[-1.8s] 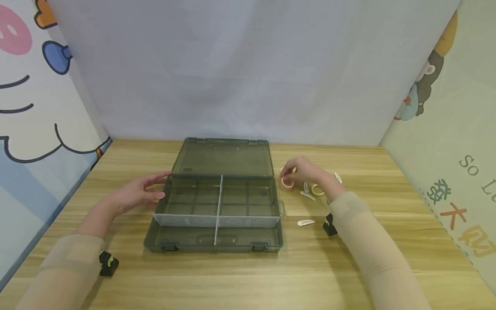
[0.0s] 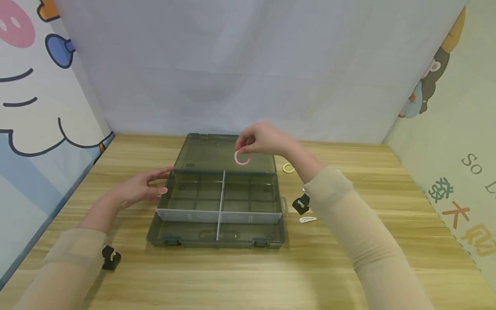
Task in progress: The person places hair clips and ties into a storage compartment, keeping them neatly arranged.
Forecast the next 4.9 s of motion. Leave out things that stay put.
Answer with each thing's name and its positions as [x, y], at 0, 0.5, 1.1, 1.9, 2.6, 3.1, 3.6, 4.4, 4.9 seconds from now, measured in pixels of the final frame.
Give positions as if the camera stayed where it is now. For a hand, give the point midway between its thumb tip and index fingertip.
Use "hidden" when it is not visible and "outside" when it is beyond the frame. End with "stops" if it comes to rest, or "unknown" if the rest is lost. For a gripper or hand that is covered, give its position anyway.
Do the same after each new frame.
pink hair tie: [243, 158] [215, 169] [193, 181] [183, 201] [178, 210] stops
right hand: [237, 153] [211, 162] [191, 172] [179, 192] [177, 200] [181, 199] [199, 192] [247, 183] [288, 176]

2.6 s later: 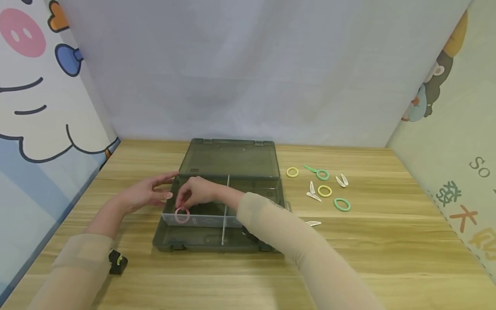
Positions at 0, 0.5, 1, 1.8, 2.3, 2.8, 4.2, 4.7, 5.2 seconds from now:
green hair tie: [342, 205] [342, 205] [342, 205] [342, 205] [342, 205] [342, 205] [341, 203] [341, 202] [337, 193]
right hand: [181, 204] [185, 203] [204, 196] [251, 187] [292, 180] [319, 180] [329, 196] [328, 195] [324, 186]

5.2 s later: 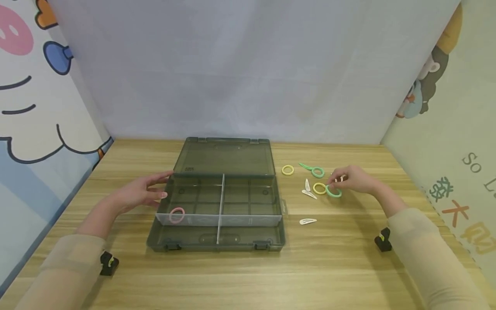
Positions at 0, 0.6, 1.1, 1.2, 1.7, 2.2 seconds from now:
green hair tie: [333, 191] [320, 177] [299, 165] [294, 164] [269, 159] [238, 165]
right hand: [321, 184] [307, 172] [288, 160] [283, 158] [259, 155] [229, 161]

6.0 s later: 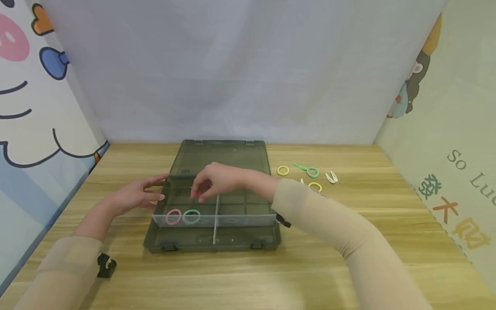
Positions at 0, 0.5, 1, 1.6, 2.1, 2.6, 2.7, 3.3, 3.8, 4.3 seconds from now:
right hand: [197, 198] [221, 186] [244, 177] [276, 169] [297, 170] [304, 175] [304, 176] [304, 182] [303, 182] [301, 179]

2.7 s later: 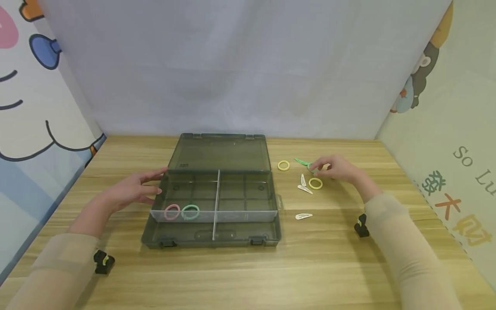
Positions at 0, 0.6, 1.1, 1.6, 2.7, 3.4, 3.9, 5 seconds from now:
yellow hair tie: [315, 183] [315, 183] [315, 183] [314, 180] [285, 166] [249, 173] [220, 184] [209, 206]
right hand: [305, 172] [305, 178] [304, 179] [302, 175] [276, 162] [241, 169] [213, 178] [203, 199]

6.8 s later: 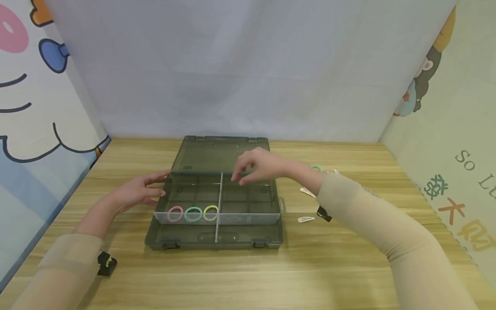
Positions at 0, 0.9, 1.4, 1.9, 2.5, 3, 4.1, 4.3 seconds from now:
small yellow hair tie: [286, 168] [286, 168] [286, 168] [286, 168] [285, 168] [286, 169] [272, 156] [267, 155]
right hand: [234, 181] [265, 159] [273, 154] [277, 157] [280, 163] [279, 165] [267, 152] [262, 151]

